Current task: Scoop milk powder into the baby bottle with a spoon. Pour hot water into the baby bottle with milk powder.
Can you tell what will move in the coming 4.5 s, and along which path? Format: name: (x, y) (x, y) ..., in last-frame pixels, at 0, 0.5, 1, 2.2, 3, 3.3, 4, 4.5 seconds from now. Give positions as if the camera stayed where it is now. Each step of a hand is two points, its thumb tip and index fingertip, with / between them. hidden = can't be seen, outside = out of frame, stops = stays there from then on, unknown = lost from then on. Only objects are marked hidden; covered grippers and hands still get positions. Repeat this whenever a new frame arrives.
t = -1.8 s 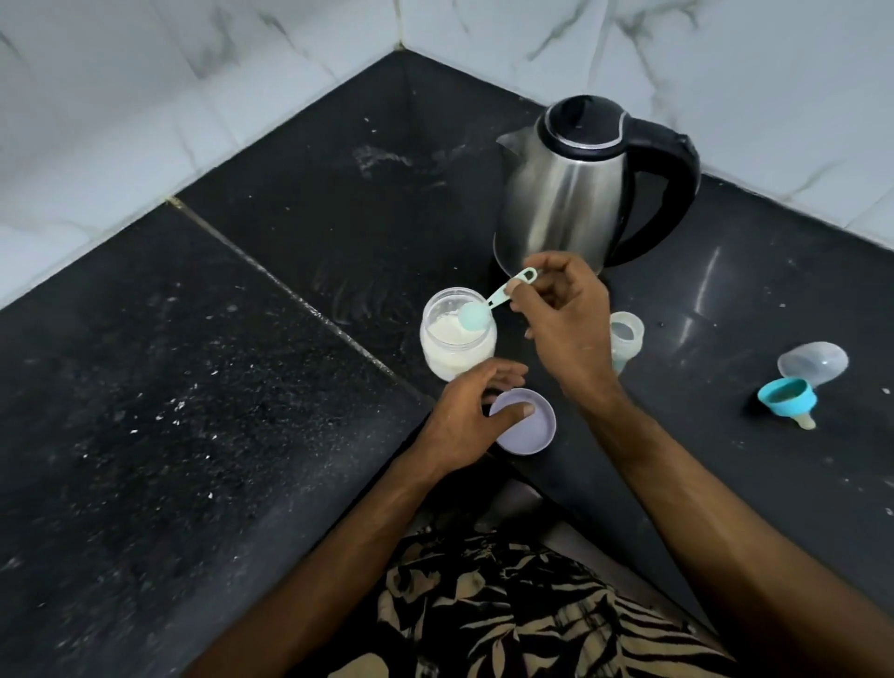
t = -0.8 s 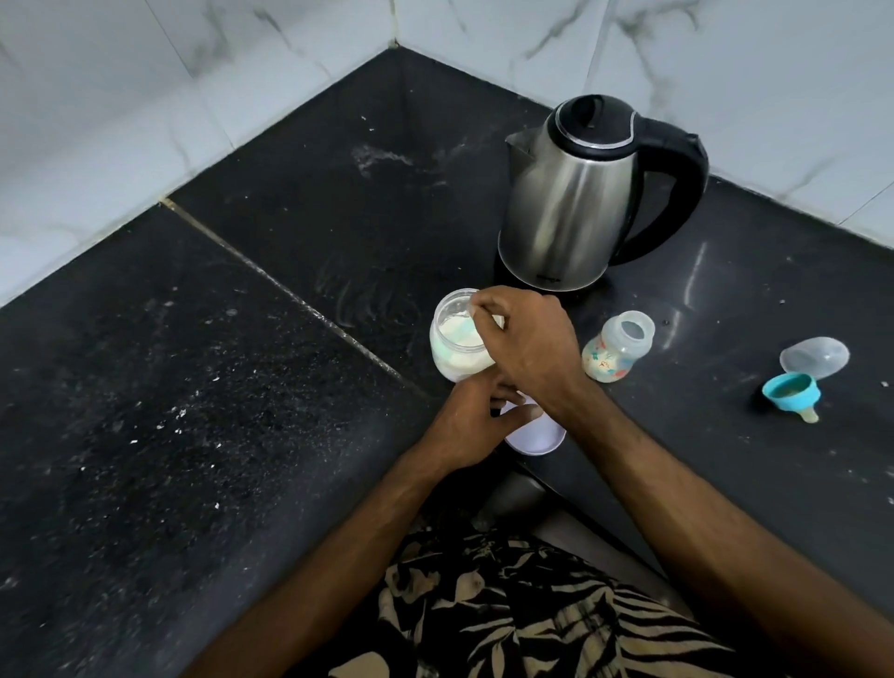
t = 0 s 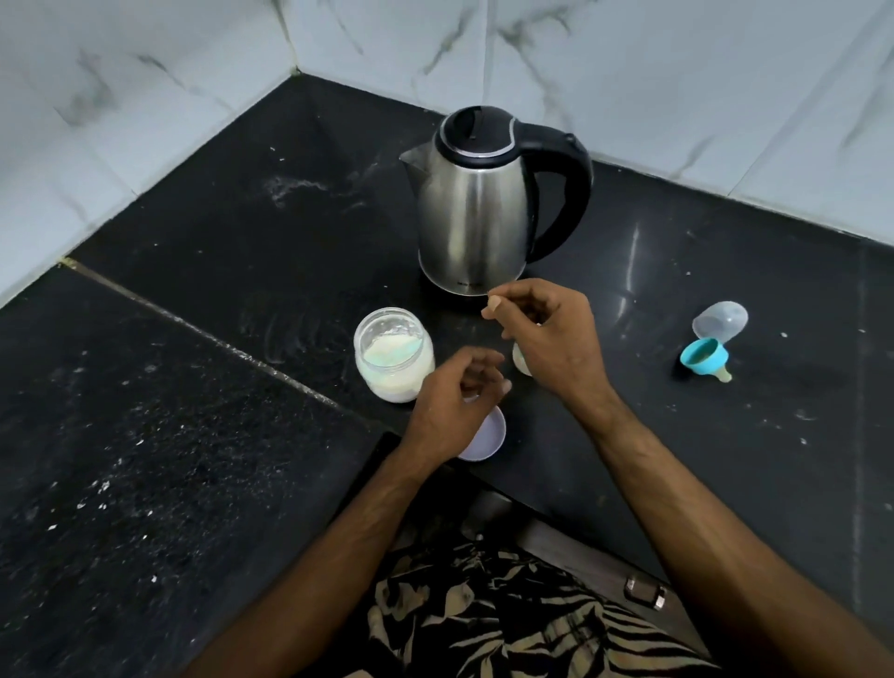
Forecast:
steel electric kettle with black handle: (478, 207) (478, 207) (478, 207) (478, 207) (483, 204) (483, 203) (512, 211) (601, 207)
clear printed baby bottle: (521, 359) (521, 359) (521, 359) (544, 338) (523, 334) (522, 328) (513, 329) (505, 318)
left hand: (506, 383)/(501, 359) (523, 358)/(523, 344) (521, 350)/(527, 336) (571, 353)/(540, 311) (547, 343)/(518, 308) (545, 340)/(516, 303) (535, 341)/(507, 304) (524, 329)/(496, 291)
right hand: (495, 302)/(489, 297) (586, 302)/(573, 324) (642, 312)/(628, 333) (584, 220)/(571, 240) (539, 129)/(550, 172) (535, 138)/(554, 187) (586, 132)/(599, 195) (692, 96)/(712, 172)

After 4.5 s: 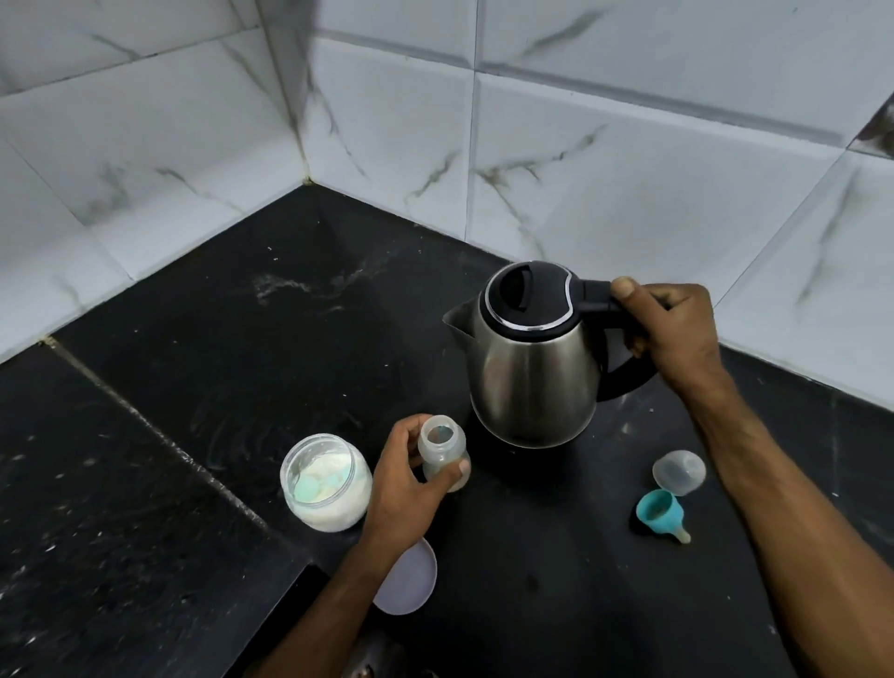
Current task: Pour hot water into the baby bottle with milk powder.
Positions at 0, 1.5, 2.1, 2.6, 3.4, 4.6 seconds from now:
steel electric kettle with black handle: (536, 358) (587, 394) (596, 399) (602, 404) stops
clear printed baby bottle: (444, 452) (465, 422) (473, 422) stops
left hand: (463, 464)/(438, 422) (479, 439)/(462, 392) (484, 438)/(470, 392) (487, 440)/(474, 394) stops
right hand: (615, 272)/(643, 337) (609, 315)/(675, 343) (613, 321)/(663, 346) (610, 326)/(681, 351) (605, 323)/(692, 337) (602, 327)/(690, 340)

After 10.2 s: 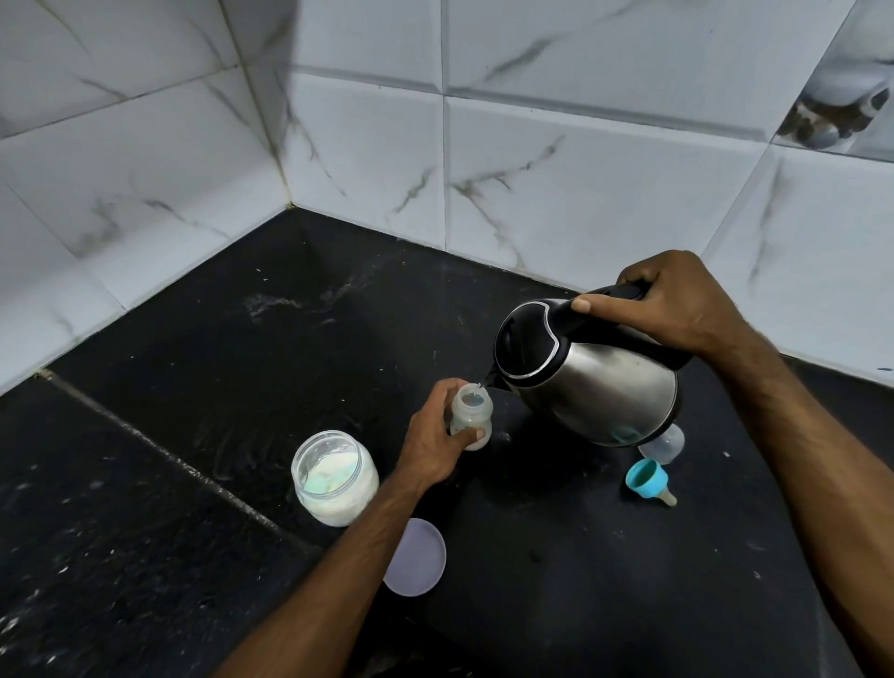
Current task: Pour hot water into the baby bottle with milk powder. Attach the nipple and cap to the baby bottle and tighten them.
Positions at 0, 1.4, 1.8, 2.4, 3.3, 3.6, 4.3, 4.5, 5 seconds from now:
steel electric kettle with black handle: (587, 373) (584, 377) (572, 369) (485, 339) (450, 340) stops
clear printed baby bottle: (472, 415) (472, 415) (469, 422) (461, 436) (460, 437) (461, 440) (529, 475) stops
teal bottle ring with nipple: (648, 481) (648, 481) (648, 481) (648, 481) hidden hidden (656, 484) (653, 485) (602, 464)
left hand: (481, 434)/(469, 388) (482, 434)/(468, 389) (481, 440)/(467, 395) (471, 457)/(458, 409) (469, 458)/(457, 411) (470, 460)/(459, 414) (536, 498)/(528, 446) stops
right hand: (575, 303)/(651, 312) (577, 302)/(649, 319) (590, 286)/(655, 317) (541, 267)/(569, 327) (514, 282)/(528, 338) (564, 289)/(538, 308) (634, 470)/(664, 451) (625, 490)/(652, 459) (566, 476)/(593, 433)

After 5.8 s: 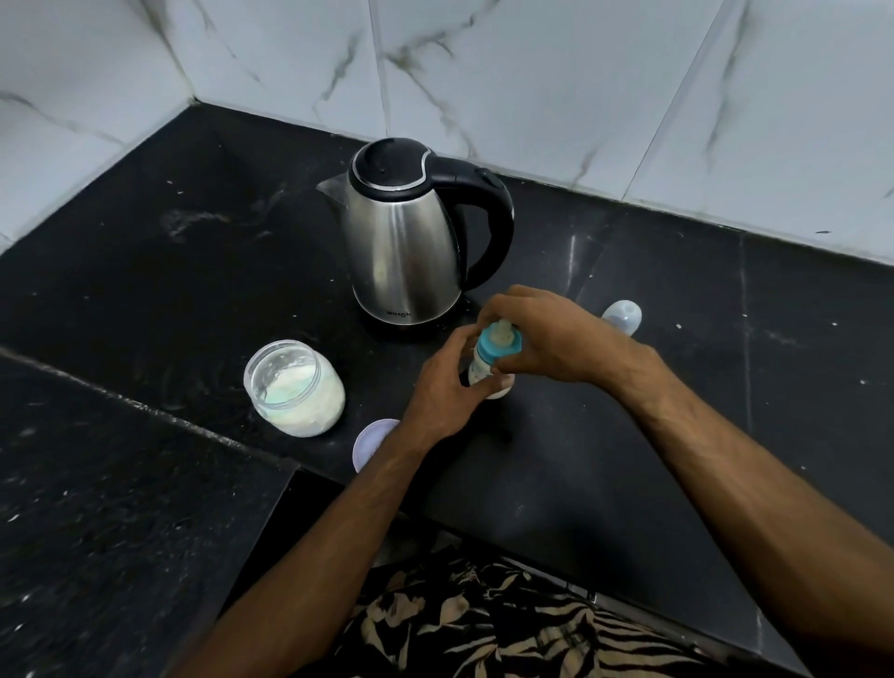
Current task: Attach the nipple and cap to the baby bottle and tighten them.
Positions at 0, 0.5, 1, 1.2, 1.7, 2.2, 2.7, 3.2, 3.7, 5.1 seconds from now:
right hand: (494, 362)/(480, 323) (499, 352)/(521, 319) (495, 365)/(492, 302) (487, 367)/(508, 329) (480, 372)/(506, 326) (484, 374)/(497, 310) (491, 370)/(486, 320) (480, 366)/(503, 331) (477, 367)/(499, 327) (481, 358)/(492, 321)

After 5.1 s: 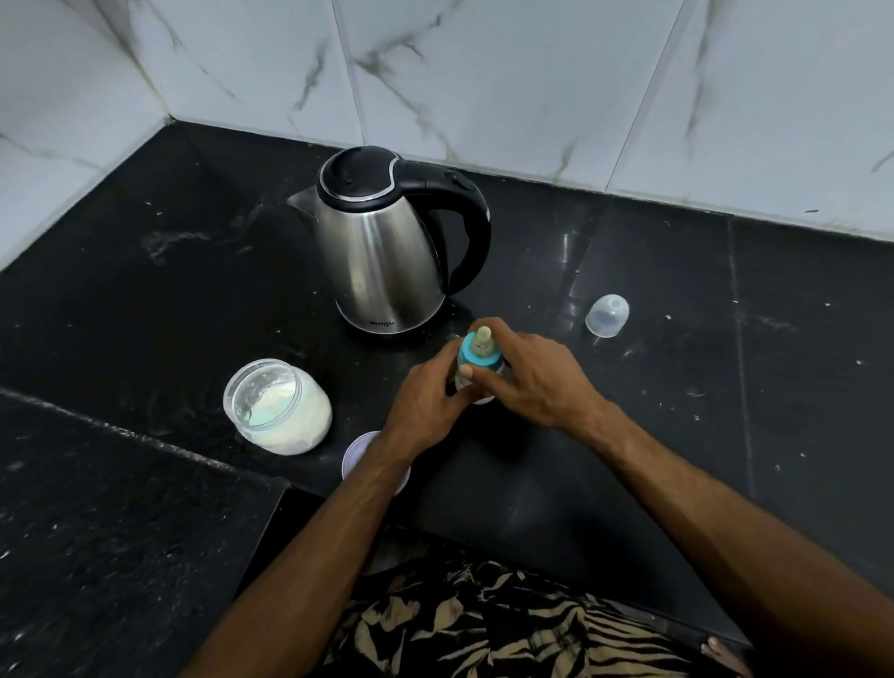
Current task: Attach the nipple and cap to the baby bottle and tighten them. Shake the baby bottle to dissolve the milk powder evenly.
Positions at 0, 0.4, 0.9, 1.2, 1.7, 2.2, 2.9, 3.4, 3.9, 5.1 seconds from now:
clear printed baby bottle: (476, 377) (477, 379) (479, 377) (480, 377) (480, 379) (475, 379) (481, 377) (489, 352) (466, 344) (471, 320)
teal bottle ring with nipple: (482, 347) (482, 348) (480, 349) (481, 349) (482, 350) (483, 347) (481, 352) (512, 313) (508, 295) (519, 277)
clear dome bottle cap: (606, 316) (606, 316) (606, 316) (605, 316) (509, 311) (482, 343) (480, 344) (513, 300) (501, 287) (507, 272)
left hand: (489, 382)/(480, 341) (487, 385)/(480, 342) (489, 391)/(482, 343) (492, 392)/(483, 342) (490, 390)/(484, 349) (491, 383)/(482, 343) (477, 385)/(474, 342) (426, 411)/(419, 370) (403, 422)/(400, 400) (398, 419)/(400, 401)
right hand: (464, 365)/(474, 326) (463, 366)/(475, 325) (567, 304)/(586, 283) (587, 325)/(608, 292) (492, 332)/(514, 275) (468, 367)/(485, 311) (458, 376)/(486, 312) (484, 327)/(538, 258) (488, 296)/(530, 263) (488, 284)/(533, 255)

